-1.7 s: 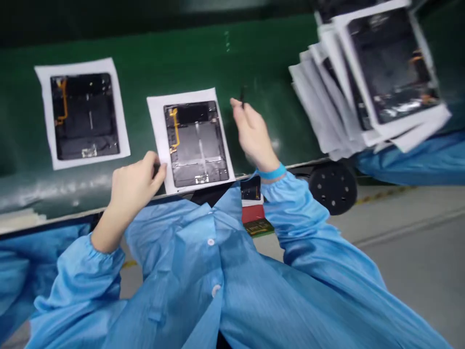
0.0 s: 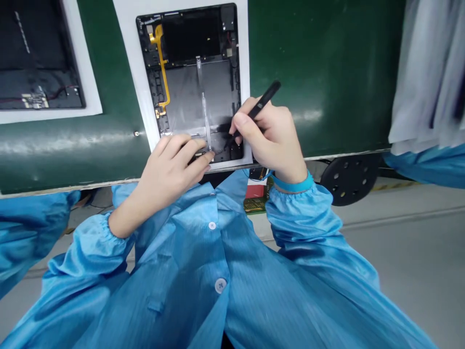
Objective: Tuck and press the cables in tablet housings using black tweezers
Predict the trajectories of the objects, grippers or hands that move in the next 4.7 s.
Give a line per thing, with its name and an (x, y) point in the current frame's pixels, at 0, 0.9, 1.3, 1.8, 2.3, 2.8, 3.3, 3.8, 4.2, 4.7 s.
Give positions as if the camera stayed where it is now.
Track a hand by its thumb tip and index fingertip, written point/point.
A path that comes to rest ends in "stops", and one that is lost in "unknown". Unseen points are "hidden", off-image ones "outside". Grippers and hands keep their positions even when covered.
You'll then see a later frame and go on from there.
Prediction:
black tweezers: (254, 111) (263, 112) (287, 114) (273, 138) (260, 138) (260, 137) (260, 138) (266, 134) (262, 137) (261, 138)
left hand: (204, 164)/(208, 154) (208, 162)/(213, 151) (207, 161)/(215, 151) (208, 161)/(215, 151) (201, 160)/(210, 157) (206, 166)/(211, 154) (203, 163)/(211, 154) (204, 166)/(215, 151) (207, 169)/(216, 156) (209, 173)/(214, 153)
right hand: (235, 113)/(230, 138) (247, 114)/(234, 136) (263, 117)/(246, 133) (250, 134)/(245, 143) (240, 139)/(229, 149) (243, 137)/(228, 148) (238, 140)/(229, 150) stops

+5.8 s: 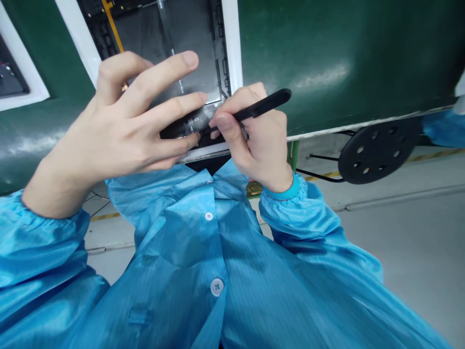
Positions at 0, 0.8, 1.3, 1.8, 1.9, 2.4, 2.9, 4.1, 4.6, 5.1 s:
black tweezers: (248, 112) (244, 104) (238, 98) (239, 106) (242, 102) (259, 81) (278, 82) (315, 83) (243, 74) (244, 62)
black tablet housing on white sheet: (164, 48) (164, 48) (164, 48) (164, 48) (164, 48) (164, 48) (164, 48) (162, 61) (104, 45) outside
left hand: (187, 165)/(198, 131) (176, 163)/(185, 134) (184, 163)/(191, 139) (187, 159)/(184, 139) (187, 162)/(188, 138) (185, 154)/(190, 142) (190, 152)/(194, 141) (62, 94)/(84, 90) outside/(7, 34) unknown
right hand: (216, 117)/(214, 134) (209, 115)/(210, 133) (198, 123)/(209, 131) (195, 128)/(209, 133) (202, 119)/(212, 128) (228, 88)/(220, 112) (248, 85)/(237, 114) (341, 22)/(288, 87) (242, 15)/(234, 80) (218, 51)/(198, 113)

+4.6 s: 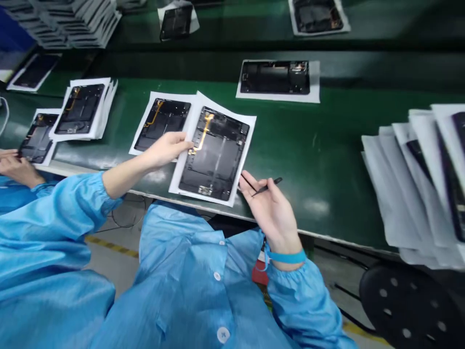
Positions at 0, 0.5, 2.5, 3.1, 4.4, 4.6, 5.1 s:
black tablet housing on white sheet: (214, 155) (177, 150) stops
black tablet housing on white sheet: (275, 78) (275, 78) (227, 164) (232, 159) stops
left hand: (193, 144)/(193, 145) (176, 81)/(172, 82) (210, 199)/(216, 188) (229, 200)/(236, 196) (225, 205)/(237, 198) (227, 204)/(235, 198) (227, 204)/(233, 197)
right hand: (268, 175)/(262, 187) (259, 178)/(244, 191) (274, 175)/(257, 185) (252, 183)/(247, 190) (258, 189)/(251, 195) (256, 190)/(249, 196) (253, 189)/(248, 197)

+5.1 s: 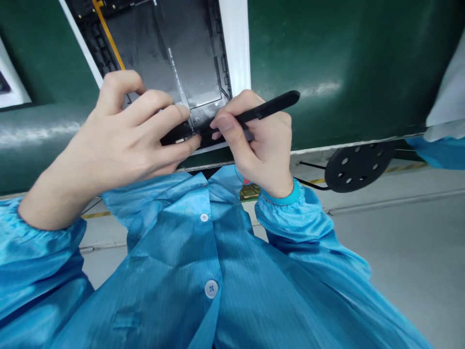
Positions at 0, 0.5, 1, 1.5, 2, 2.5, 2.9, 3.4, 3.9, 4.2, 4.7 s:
black tweezers: (254, 113) (253, 112) (245, 116) (261, 86) (297, 71) (271, 84) (264, 86) (268, 83) (278, 78) (268, 86) (279, 83)
left hand: (185, 158)/(192, 138) (190, 160)/(196, 135) (189, 157)/(196, 137) (187, 153)/(198, 137) (187, 153)/(201, 138) (190, 152)/(207, 130) (192, 153)/(207, 130) (188, 150)/(207, 131) (190, 148)/(209, 129) (188, 150)/(210, 129) (193, 149)/(209, 123)
right hand: (217, 117)/(213, 135) (217, 117)/(212, 133) (212, 121)/(209, 136) (223, 92)/(222, 117) (263, 68)/(248, 104) (232, 93)/(228, 119) (222, 98)/(221, 119) (230, 93)/(227, 119) (242, 87)/(231, 113) (229, 95)/(228, 121) (239, 89)/(230, 118)

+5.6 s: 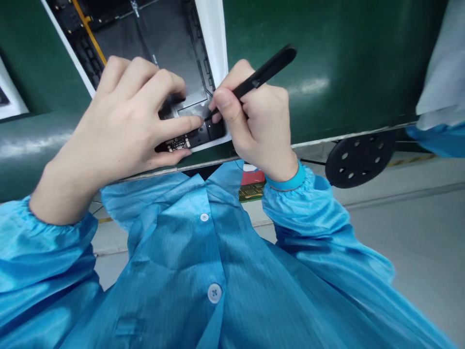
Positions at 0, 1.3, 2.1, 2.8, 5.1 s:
black tweezers: (251, 83) (246, 87) (256, 75) (323, 39) (389, 62)
left hand: (190, 156)/(197, 125) (189, 160)/(192, 118) (187, 157)/(202, 117) (64, 93)/(34, 9) unknown
right hand: (216, 90)/(210, 114) (212, 97)/(211, 123) (224, 82)/(218, 112) (304, 31)/(252, 86) (416, 17)/(333, 64)

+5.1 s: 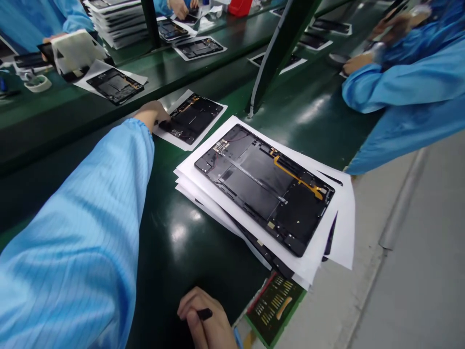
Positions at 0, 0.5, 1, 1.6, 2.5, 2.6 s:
black tweezers: (203, 314) (202, 307) (180, 321) outside outside outside
black tablet housing on white sheet: (192, 117) (162, 171) (93, 296) (79, 339) stops
right hand: (188, 314)/(181, 321) (190, 306)/(179, 324) (164, 324)/(170, 327) outside outside outside

